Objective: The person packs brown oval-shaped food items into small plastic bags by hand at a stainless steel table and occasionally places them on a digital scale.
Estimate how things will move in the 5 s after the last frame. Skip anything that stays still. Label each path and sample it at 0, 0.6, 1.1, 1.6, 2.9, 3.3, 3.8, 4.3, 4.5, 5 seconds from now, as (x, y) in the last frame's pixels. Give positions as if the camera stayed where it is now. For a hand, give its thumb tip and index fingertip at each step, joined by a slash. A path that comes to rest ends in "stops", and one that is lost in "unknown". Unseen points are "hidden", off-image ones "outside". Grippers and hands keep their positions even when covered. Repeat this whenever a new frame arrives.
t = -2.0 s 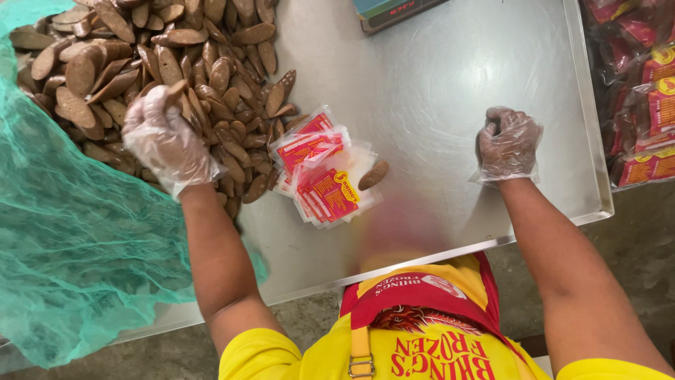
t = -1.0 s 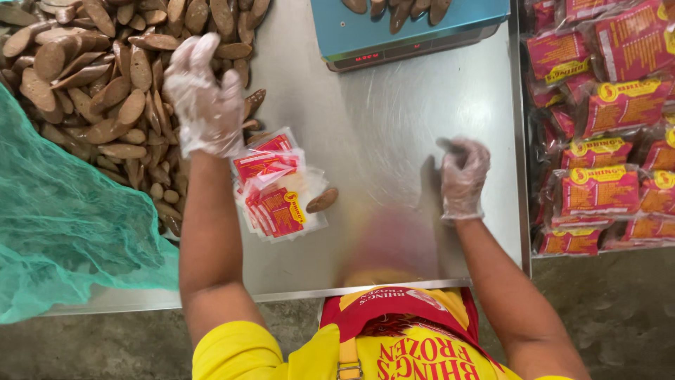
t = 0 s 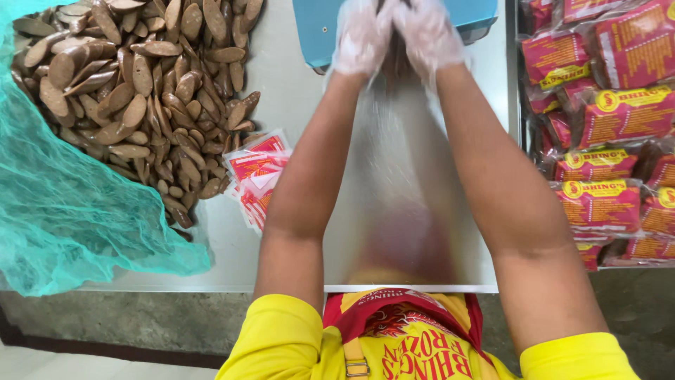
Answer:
bunch of brown sausage slices: (393, 58) (390, 124) (418, 204) (464, 280) (493, 266) stops
small handful of sausage slices: hidden hidden hidden hidden hidden (321, 28) (312, 27) (327, 84) (361, 167) (351, 205)
left hand: (391, 13)/outside (364, 101)/(363, 90) (416, 189)/(414, 172) (465, 262)/(468, 244) (277, 143)/(281, 135) (259, 183)/(269, 173) (256, 180)/(264, 176) (185, 168)/(188, 162) (109, 143)/(115, 143) (220, 209)/(206, 199)
right hand: (399, 20)/(388, 6) (400, 91)/(404, 69) (423, 199)/(423, 180) (465, 269)/(469, 246) (303, 90)/(291, 68) (279, 54)/(285, 47) (273, 54)/(279, 39) (277, 109)/(271, 96) (296, 186)/(300, 182) (303, 225)/(304, 217)

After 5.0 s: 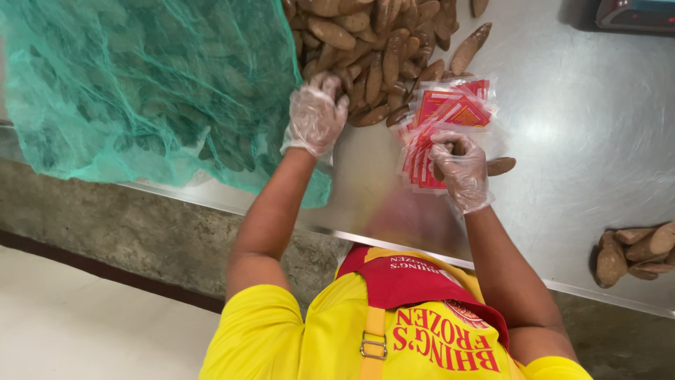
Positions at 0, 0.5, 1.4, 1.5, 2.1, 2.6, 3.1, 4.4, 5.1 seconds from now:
small handful of sausage slices: (445, 158) (470, 151) outside outside stops
handful of sausage slices: hidden hidden hidden hidden hidden hidden (423, 37) (417, 64) outside
left hand: (346, 100)/(338, 81) (385, 100)/(388, 97) outside (642, 8)/outside (291, 129)/(281, 121) (363, 104)/(363, 96) (399, 65)/(389, 35) (345, 3)/outside outside
right hand: (437, 148)/(439, 140) (493, 137)/(478, 122) outside outside (382, 118)/(375, 99) (382, 106)/(376, 97) (409, 43)/(420, 40) (412, 58)/(405, 53) outside

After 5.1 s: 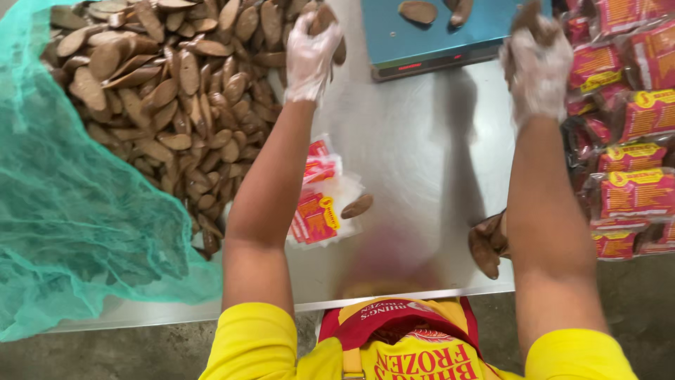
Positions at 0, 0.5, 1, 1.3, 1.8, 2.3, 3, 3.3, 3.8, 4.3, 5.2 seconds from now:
handful of sausage slices: (530, 26) (467, 0) hidden hidden hidden hidden hidden hidden hidden hidden hidden
handful of sausage slices: (325, 26) (414, 11) hidden hidden hidden hidden hidden hidden hidden hidden hidden
left hand: (338, 28)/(328, 17) outside (227, 107)/(224, 88) (218, 141)/(210, 113) (206, 123)/(208, 117) (216, 161)/(205, 139) (243, 150)/(234, 143) (290, 138)/(283, 131) (277, 164)/(279, 159) (207, 212)/(205, 208) (286, 226)/(278, 215)
right hand: (518, 25)/(522, 28) outside (400, 216)/(395, 206) (344, 226)/(341, 223) (368, 254)/(360, 245) (379, 242)/(373, 236) (379, 237)/(372, 232) (379, 238)/(376, 233) (406, 248)/(402, 242) (387, 240)/(382, 235) (370, 237)/(360, 238)

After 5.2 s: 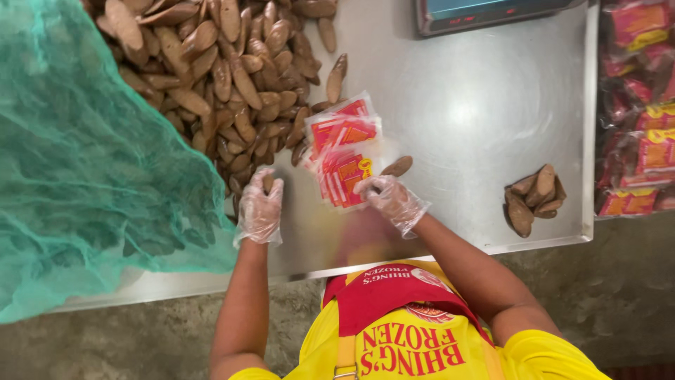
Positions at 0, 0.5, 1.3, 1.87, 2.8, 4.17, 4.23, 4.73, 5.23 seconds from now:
green mesh net: (95, 174) (95, 174) (95, 174) (95, 174) (10, 319) (12, 238) (9, 229) (34, 152) (34, 152)
left hand: (280, 182)/(271, 171) (260, 182)/(243, 163) (281, 169)/(266, 158) (242, 218)/(217, 204) (193, 241)/(163, 244) (212, 223)/(204, 217) (215, 228)/(209, 223) (277, 101)/(277, 92) unknown
right hand: (370, 190)/(359, 191) (366, 198)/(357, 199) (340, 208)/(334, 207) (336, 206)/(329, 207) (335, 213)/(329, 212) (305, 241)/(297, 242) (306, 242)/(298, 243) (353, 211)/(346, 210) (393, 185)/(386, 183)

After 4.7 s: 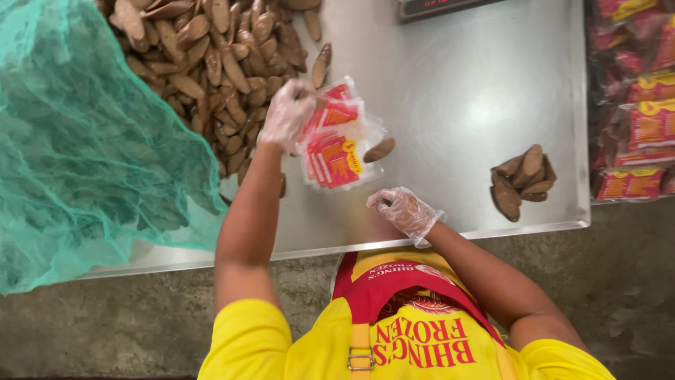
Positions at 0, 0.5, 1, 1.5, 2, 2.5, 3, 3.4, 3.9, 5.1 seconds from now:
right hand: (379, 207)/(372, 206) (418, 182)/(411, 180) (415, 173)/(406, 173) (398, 174)/(392, 176) (403, 173)/(397, 174) (400, 162)/(393, 163) (409, 150)/(403, 148) (477, 3)/outside outside (400, 115)/(394, 112)

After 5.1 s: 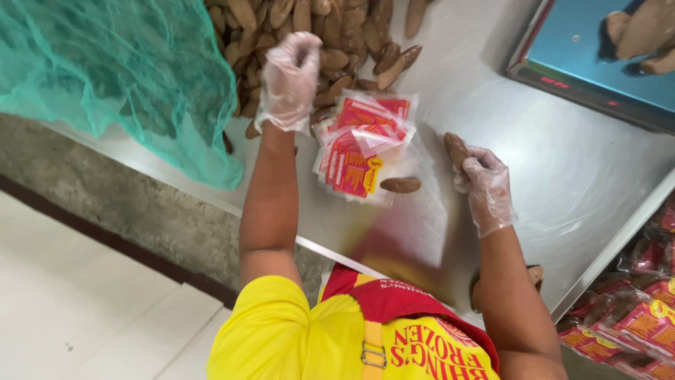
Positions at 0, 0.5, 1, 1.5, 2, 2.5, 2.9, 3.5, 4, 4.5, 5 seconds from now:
brown oval sausage slice: (400, 185) (400, 185) (400, 185) (400, 185) (400, 185) (390, 180) (351, 167) (351, 167) (351, 167) (351, 167) hidden
long brown sausage slice: (458, 153) (441, 157) (420, 172) (429, 178) (443, 173) (450, 178) (447, 174) (433, 174) (423, 175) (421, 176) (429, 182)
left hand: (315, 53)/(319, 45) (244, 122)/(244, 126) (254, 127)/(242, 118) (304, 135)/(295, 119) (323, 140)/(323, 138) (394, 182)/(391, 177) (311, 113)/(307, 105) (306, 59)/(290, 29) (333, 42)/(300, 15) (379, 34)/(380, 37) outside
right hand: (467, 160)/(462, 153) (447, 166)/(448, 158) (427, 181)/(429, 171) (433, 190)/(435, 179) (448, 185)/(448, 176) (456, 188)/(456, 180) (452, 185)/(452, 178) (439, 185)/(440, 177) (429, 184)/(430, 175) (428, 186)/(428, 178) (436, 191)/(434, 183)

